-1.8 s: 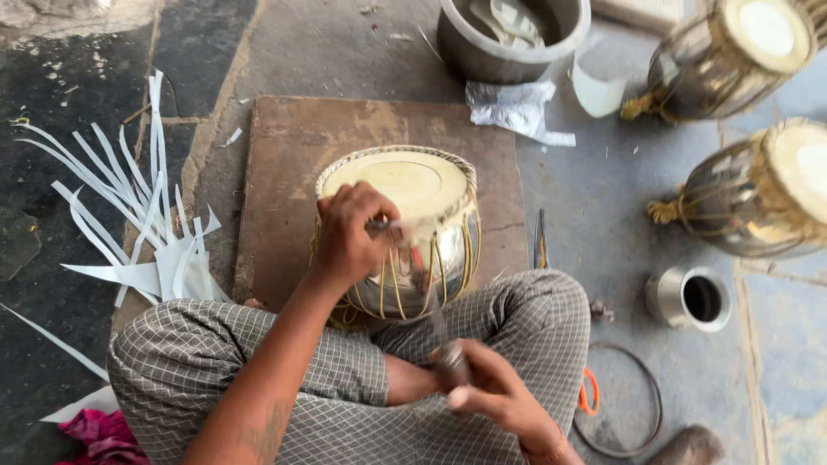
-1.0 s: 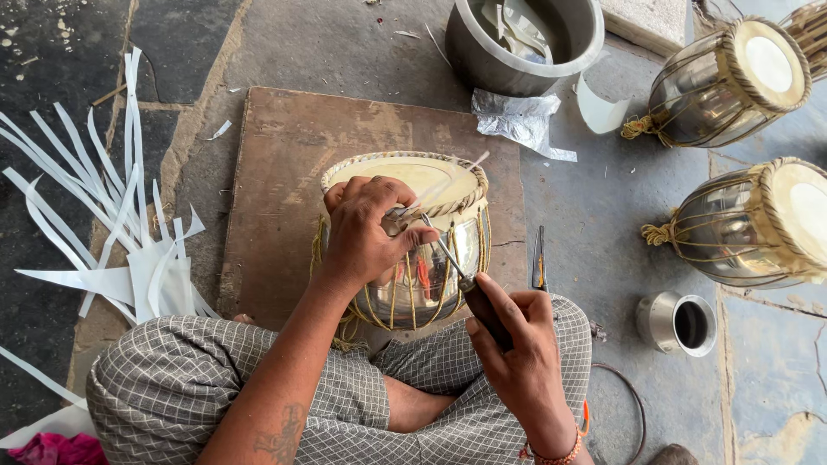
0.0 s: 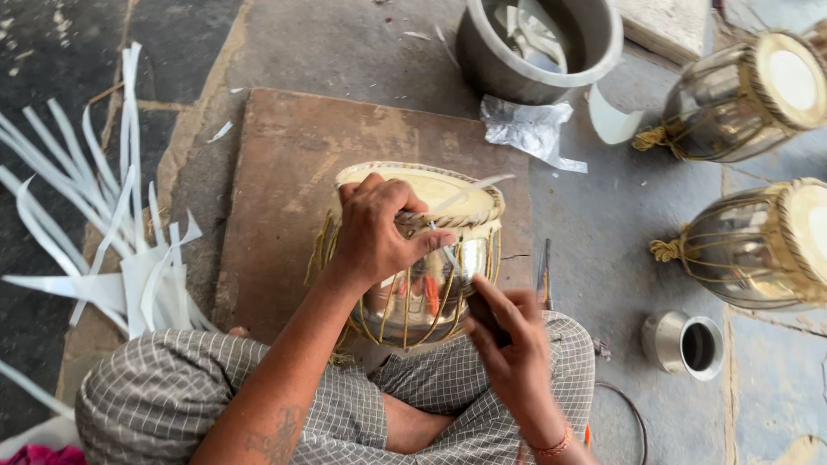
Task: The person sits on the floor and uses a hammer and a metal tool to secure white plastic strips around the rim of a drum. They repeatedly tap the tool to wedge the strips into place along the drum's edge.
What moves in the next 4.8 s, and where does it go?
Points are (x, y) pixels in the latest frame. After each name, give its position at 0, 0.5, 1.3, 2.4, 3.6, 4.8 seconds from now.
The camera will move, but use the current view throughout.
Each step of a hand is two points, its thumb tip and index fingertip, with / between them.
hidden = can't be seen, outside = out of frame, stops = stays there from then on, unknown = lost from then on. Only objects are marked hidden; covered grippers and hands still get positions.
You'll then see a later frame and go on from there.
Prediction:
metal drum with cream head and braided rim: (416, 245) (422, 277) (444, 284) (442, 283) (460, 283) (456, 270)
metal awl with dark wooden handle: (473, 300) (451, 345) (462, 386) (472, 398) (500, 388) (459, 433)
white plastic lacing strip: (463, 194) (467, 242) (464, 324) (472, 342) (485, 303) (470, 350)
left hand: (455, 249)/(417, 218) (453, 277)/(440, 261) (467, 320)/(468, 318) (475, 334)/(460, 327) (497, 325)/(492, 306) (468, 333)/(476, 313)
right hand: (475, 322)/(488, 279) (439, 370)/(462, 318) (477, 351)/(466, 345) (489, 348)/(505, 321) (482, 404)/(506, 363) (468, 378)/(480, 384)

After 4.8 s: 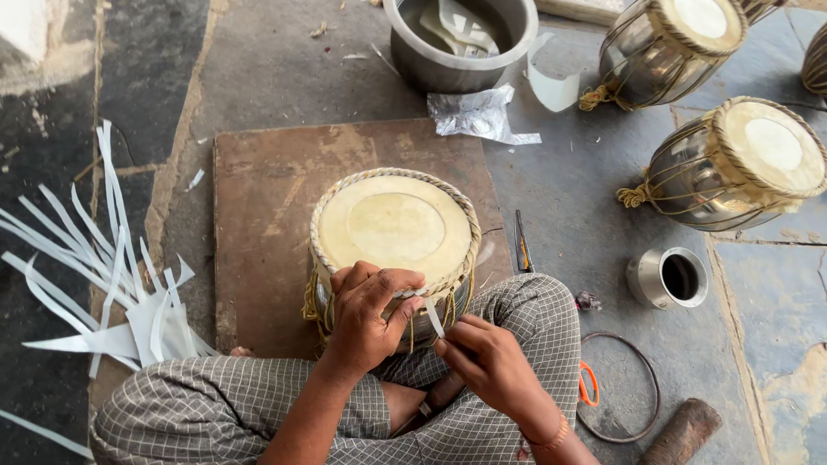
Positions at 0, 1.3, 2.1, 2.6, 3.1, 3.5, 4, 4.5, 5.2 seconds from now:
metal drum with cream head and braided rim: (393, 245) (372, 239) (365, 241) (367, 239) (378, 251) (384, 273) (399, 271) (402, 259) (398, 258)
metal awl with dark wooden handle: (439, 394) (473, 304) (440, 302) (442, 300) (432, 349) (441, 365) stops
white plastic lacing strip: (434, 318) (390, 208) (386, 199) (391, 210) (405, 254) (445, 312) (444, 306) (433, 287) (437, 294)
left hand: (421, 299)/(419, 279) (393, 251)/(374, 226) (410, 258)/(371, 229) (409, 254)/(374, 228) (413, 272)/(399, 260) (421, 318)/(419, 316) (434, 296)/(425, 293) (451, 301)/(436, 293) (437, 284)/(417, 293)
right hand: (436, 343)/(451, 346) (478, 337)/(480, 296) (440, 326)/(442, 279) (443, 324)/(439, 281) (445, 330)/(408, 343) (472, 311)/(443, 334) (457, 314)/(443, 314) (446, 305)/(434, 281) (454, 288)/(449, 274)

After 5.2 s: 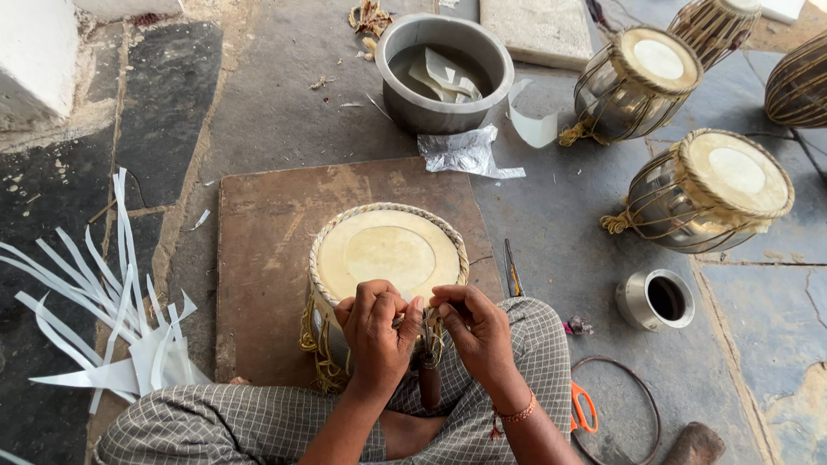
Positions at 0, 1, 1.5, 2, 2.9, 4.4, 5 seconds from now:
metal drum with cream head and braided rim: (388, 275) (393, 272) (398, 274) (393, 268) (387, 271) (370, 266) (379, 274)
metal awl with dark wooden handle: (429, 378) (449, 377) (442, 400) (435, 424) (418, 434) (360, 292) (383, 288)
white plastic lacing strip: (425, 310) (419, 282) (438, 317) (427, 321) (436, 339) (383, 367) (383, 367)
left hand: (424, 300)/(405, 309) (428, 290)/(415, 289) (425, 314)/(427, 307) (421, 317)/(423, 300) (415, 331)/(403, 318) (360, 317)/(364, 297) (349, 345)/(346, 347)
right hand: (441, 305)/(437, 292) (435, 380)/(423, 349) (406, 452)/(396, 444) (432, 333)/(449, 342) (440, 428)/(432, 397) (361, 237)/(354, 241) (421, 337)/(427, 345)

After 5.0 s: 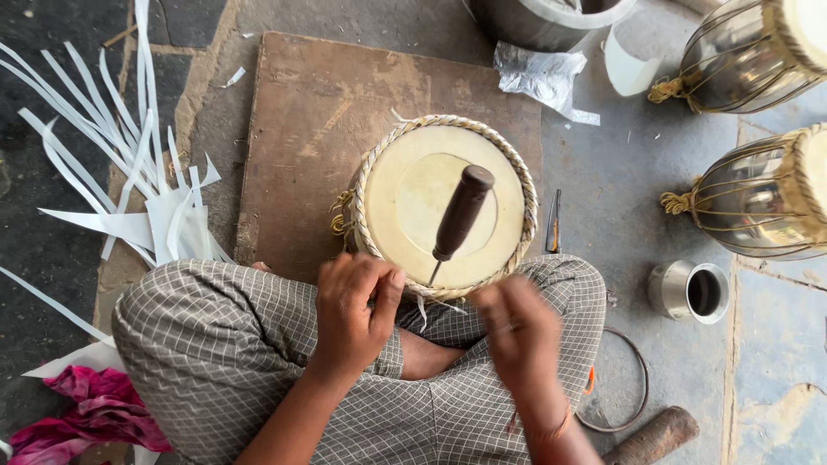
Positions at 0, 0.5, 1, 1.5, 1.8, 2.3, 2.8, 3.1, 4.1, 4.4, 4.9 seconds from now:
metal awl with dark wooden handle: (457, 222) (457, 222) (457, 222) (457, 222) (457, 222) (457, 222) (457, 222) (457, 222) (506, 227) (487, 245) (503, 243)
white plastic lacing strip: (423, 309) (404, 330) (406, 304) (408, 306) (403, 308) (403, 304) (415, 308) (459, 321) stops
left hand: (401, 276)/(394, 276) (417, 302)/(404, 311) (415, 312)/(410, 314) (417, 318)/(405, 318) (406, 306)/(398, 302) (406, 303)/(393, 298) (428, 310)/(407, 297) (437, 329)/(430, 300) (446, 322)/(434, 283) (458, 302)/(439, 294) (460, 280)/(440, 277)
right hand: (474, 285)/(476, 294) (410, 343)/(422, 341) (418, 336)/(416, 330) (426, 334)/(429, 326) (422, 338)/(427, 334) (421, 343)/(423, 338) (417, 347)/(421, 340) (468, 278)/(483, 261) (517, 183)/(495, 147) (492, 212)/(476, 182) (517, 226)/(507, 184)

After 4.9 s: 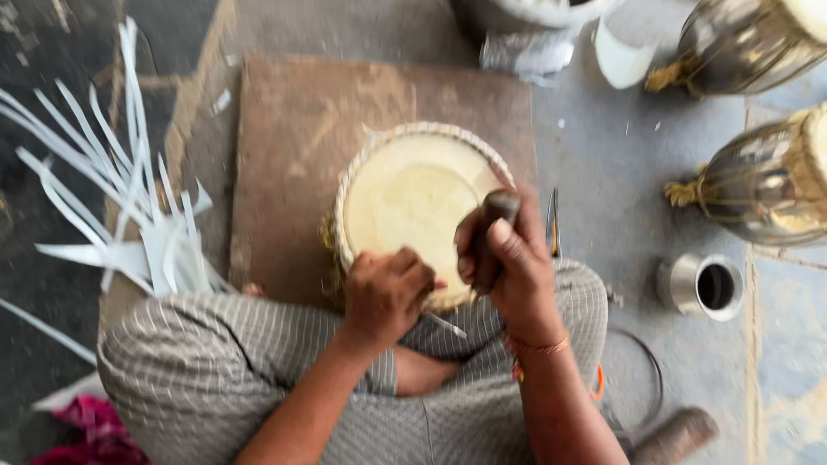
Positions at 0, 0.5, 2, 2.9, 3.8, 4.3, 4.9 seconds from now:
metal awl with dark wooden handle: (488, 248) (494, 243) (449, 248) (449, 248) (449, 248) (447, 259) (453, 254)
white plastic lacing strip: (446, 324) (446, 324) (446, 324) (412, 322) (412, 315) (420, 322) (420, 319)
left hand: (449, 285)/(429, 282) (450, 282)/(432, 276) (414, 271)/(414, 257) (417, 318)/(407, 320) (420, 309)/(410, 303) (442, 324)/(420, 311) (431, 328)/(413, 314)
right hand: (499, 231)/(489, 187) (548, 211)/(529, 184) (481, 245)/(497, 218) (454, 338)/(458, 330) (469, 316)/(469, 305) (446, 196)/(455, 162) (459, 196)/(452, 183)

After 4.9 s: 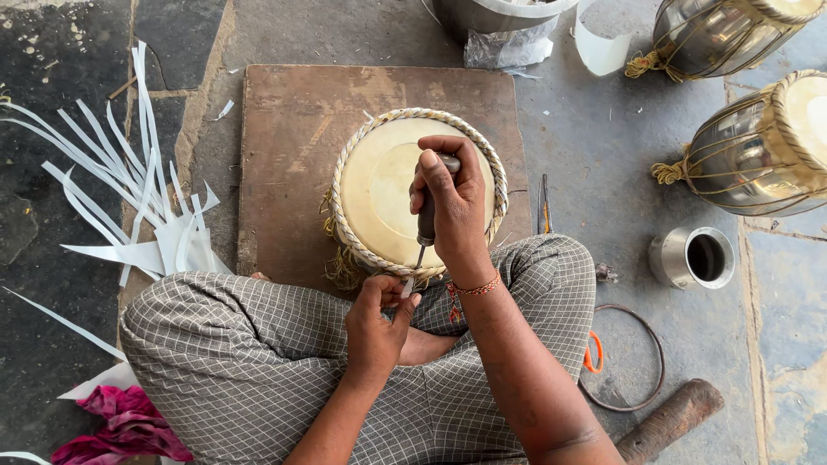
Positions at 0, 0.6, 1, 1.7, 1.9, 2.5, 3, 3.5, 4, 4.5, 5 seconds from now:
metal awl with dark wooden handle: (429, 214) (440, 199) (423, 191) (457, 358) (452, 361) (446, 363) (446, 363) (438, 357) (531, 206) (473, 185) (458, 182)
white plastic lacing strip: (407, 287) hidden hidden hidden (439, 260) (439, 256) (439, 257) (439, 259) (437, 256) (442, 256) (433, 255)
left hand: (419, 297)/(401, 285) (433, 297)/(434, 273) (429, 288)/(430, 264) (426, 288)/(429, 268) (431, 290)/(423, 258) (443, 282)/(431, 267) (440, 290)/(426, 268) (444, 297)/(437, 275) (439, 298)/(441, 279) (451, 320)/(442, 271) (439, 298)/(436, 270)
right hand: (429, 157)/(423, 149) (423, 186)/(444, 143) (417, 155)/(424, 112) (455, 325)/(421, 296) (427, 390)/(413, 373) (441, 277)/(440, 264) (441, 253)/(447, 251) (452, 373)/(453, 347) (542, 223)/(581, 174) (517, 169)/(556, 151) (476, 187)/(514, 148)

